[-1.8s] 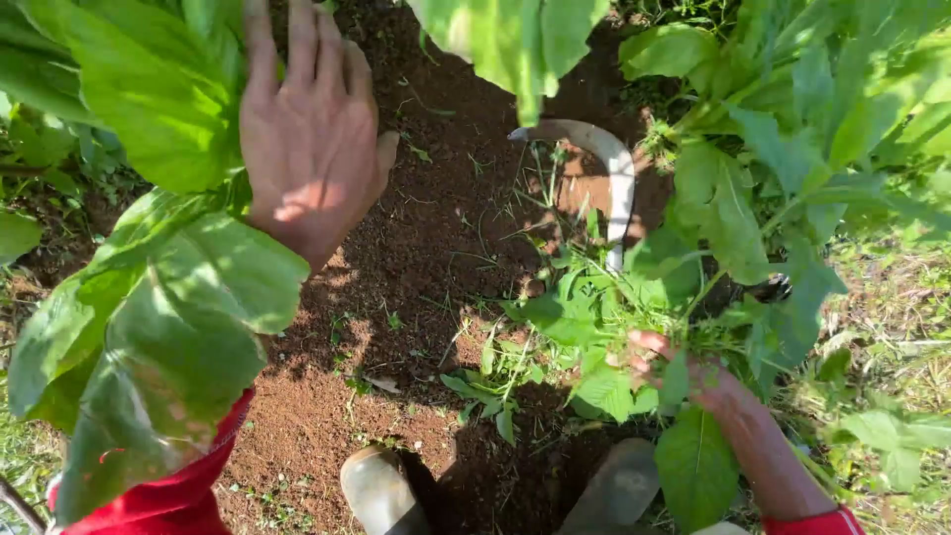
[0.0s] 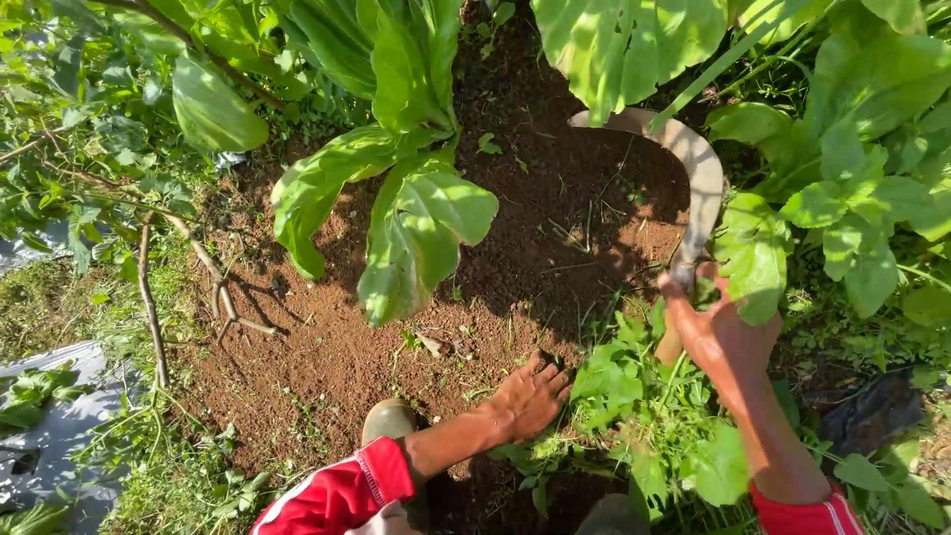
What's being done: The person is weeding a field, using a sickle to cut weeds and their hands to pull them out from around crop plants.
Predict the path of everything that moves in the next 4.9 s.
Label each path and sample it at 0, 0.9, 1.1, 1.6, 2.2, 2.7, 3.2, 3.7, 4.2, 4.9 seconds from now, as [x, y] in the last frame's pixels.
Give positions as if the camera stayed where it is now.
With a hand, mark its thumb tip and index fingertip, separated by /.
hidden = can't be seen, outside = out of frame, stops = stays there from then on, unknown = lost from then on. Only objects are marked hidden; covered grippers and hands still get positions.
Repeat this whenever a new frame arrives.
sickle with wooden handle: [692, 245] [617, 160] [614, 162] [583, 117] [577, 103] [591, 115] [607, 132] [596, 126] [638, 250] [607, 248]
left hand: [535, 362]/[562, 365] [517, 48]/[528, 46] [503, 10]/outside [467, 35]/[469, 43] [485, 78]/[485, 98] [480, 80]/[481, 102] [466, 88]/[470, 102] [458, 70]/[466, 76] [463, 77]/[469, 83] [475, 76]/[474, 85]
right hand: [674, 274]/[700, 264] [605, 177]/[607, 173] [605, 177]/[605, 167] [569, 142]/[568, 153] [568, 125]/[585, 121] [600, 148]/[602, 160] [643, 162]/[605, 169] [603, 181]/[602, 155] [623, 283]/[641, 293] [493, 91]/[482, 38]

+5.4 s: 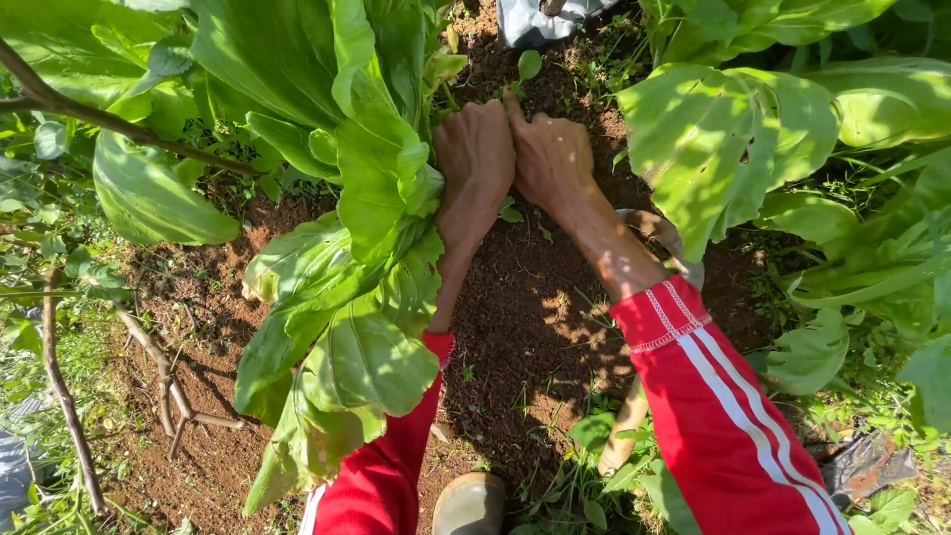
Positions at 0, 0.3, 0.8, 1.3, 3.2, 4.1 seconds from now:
bundle of leafy weeds: [632, 464] [632, 464] [632, 464] [632, 464] [632, 464] [779, 523]
small round-leaved weed seedling: [523, 77] [522, 74] [518, 76] [516, 79] [654, 300] hidden
left hand: [508, 113]/[502, 143] [510, 114]/[501, 147] [499, 134]/[493, 154] [506, 149]/[499, 169] [574, 378]/[653, 331] [750, 496]/[770, 480]
right hand: [500, 138]/[507, 84] [505, 142]/[504, 84] [517, 149]/[509, 96] [518, 153]/[508, 97] [651, 365]/[652, 367] outside

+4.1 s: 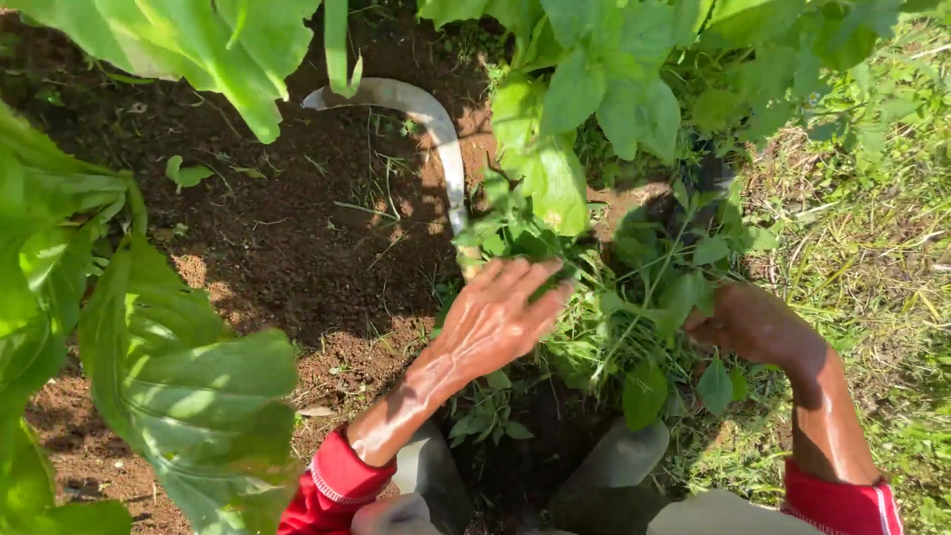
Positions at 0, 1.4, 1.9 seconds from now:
sickle with wooden handle: [456, 201] [617, 270] [625, 275]
bundle of leafy weeds: [609, 305] [586, 345] [586, 345]
left hand: [557, 306]/[565, 282] [605, 338]/[604, 330] [611, 347]/[617, 326]
right hand: [684, 335]/[682, 335] [623, 350]/[609, 307] [610, 346]/[602, 323]

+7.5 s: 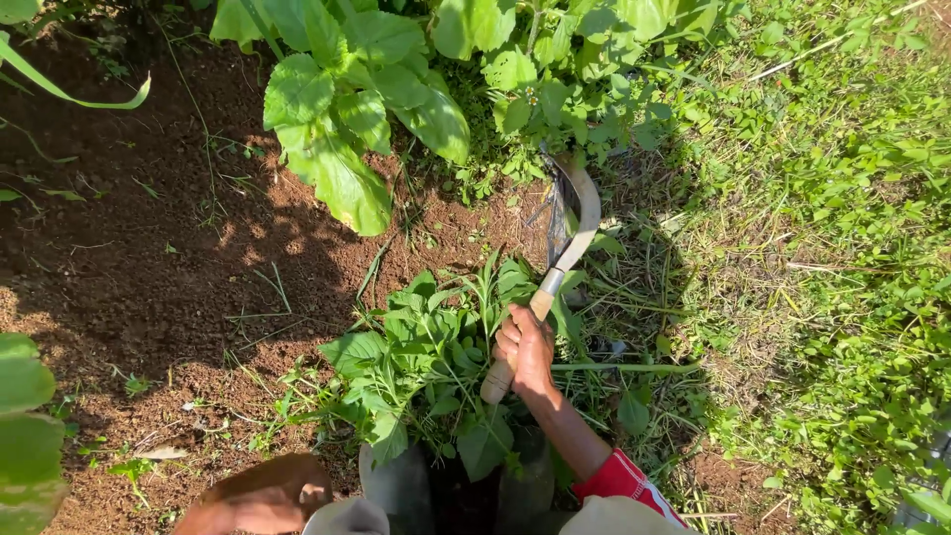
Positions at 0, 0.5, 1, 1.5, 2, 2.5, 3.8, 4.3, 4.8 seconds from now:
sickle with wooden handle: [562, 267] [541, 266] [555, 266] [574, 268] [527, 284] [578, 266] [550, 263] [518, 281] [528, 263]
left hand: [313, 520]/[323, 500] [438, 335]/[426, 347] [439, 339]/[432, 338] [439, 340]/[432, 340] stops
right hand: [516, 310]/[510, 309] [503, 315]/[519, 333] [512, 307]/[522, 327] [515, 313]/[522, 323] [488, 334]/[504, 333] [522, 302]/[533, 318] [502, 312]/[515, 322] [483, 342]/[497, 349] [487, 317]/[508, 330]

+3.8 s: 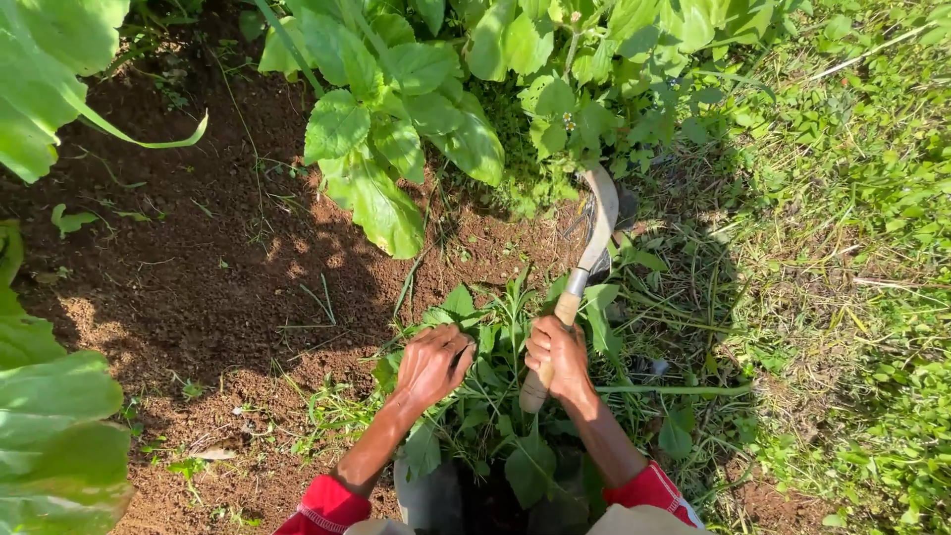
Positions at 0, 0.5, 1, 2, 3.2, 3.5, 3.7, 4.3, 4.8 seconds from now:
sickle with wooden handle: [582, 270] [549, 289] [560, 270] [579, 274] [572, 309] [625, 306] [601, 280] [562, 282] [553, 293]
small leafy weed sprig: hidden hidden hidden hidden hidden [504, 237] [504, 237] [461, 237] [373, 286]
left hand: [470, 349]/[461, 350] [466, 349]/[457, 350] [466, 349]/[457, 351] [464, 351]/[454, 353] [493, 241]/[526, 185] [509, 216]/[498, 196] [466, 214]/[478, 220] [439, 240]/[441, 235] [374, 263]/[392, 248]
right hand: [532, 319]/[546, 330] [513, 350]/[528, 358] [518, 325]/[538, 338] [532, 325]/[542, 337] [543, 372]/[551, 370] [580, 356]/[583, 359] [568, 324]/[568, 341] [533, 338]/[538, 347] [524, 350]/[527, 351]

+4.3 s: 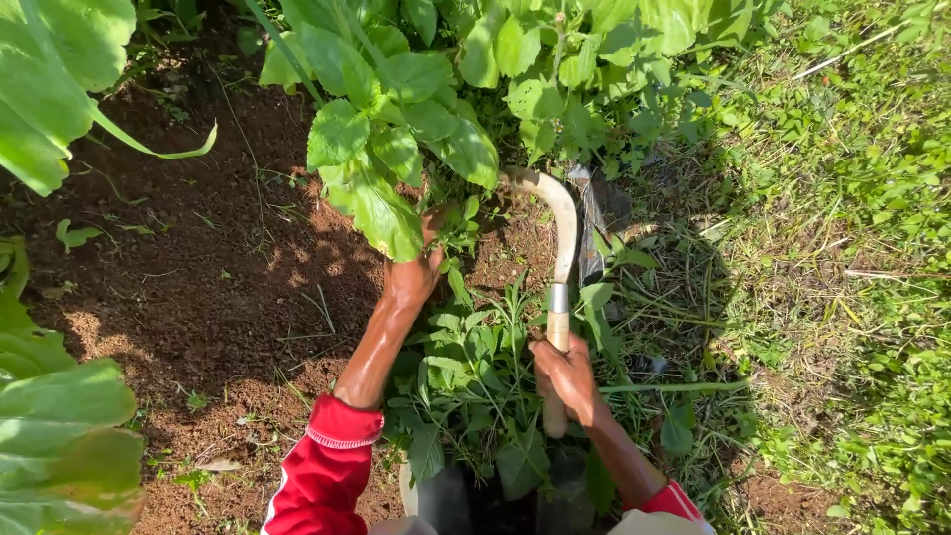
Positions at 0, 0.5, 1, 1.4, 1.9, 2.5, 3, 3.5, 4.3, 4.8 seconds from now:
sickle with wooden handle: [560, 282] [552, 294] [549, 262] [529, 278] [561, 282] [559, 288] [558, 311] [617, 289] [635, 313] [585, 337]
small leafy weed sprig: [459, 238] [374, 285] [400, 294] hidden hidden hidden hidden hidden hidden hidden
left hand: [439, 245]/[440, 240] [375, 269]/[392, 254] [421, 290]/[403, 265] [394, 284]/[408, 264] [393, 317]/[406, 266] [450, 251]/[451, 243] [455, 296]/[455, 280] [431, 320]/[448, 283] [432, 363]/[446, 339] [511, 309]/[513, 301]
right hand: [534, 338]/[539, 347] [525, 351]/[528, 352] [518, 321]/[530, 334] [513, 334]/[524, 336] [527, 341]/[535, 345] [536, 346]/[544, 348] [534, 363]/[546, 372] [571, 357]/[585, 372] [629, 371]/[633, 365] [615, 385]/[628, 373]

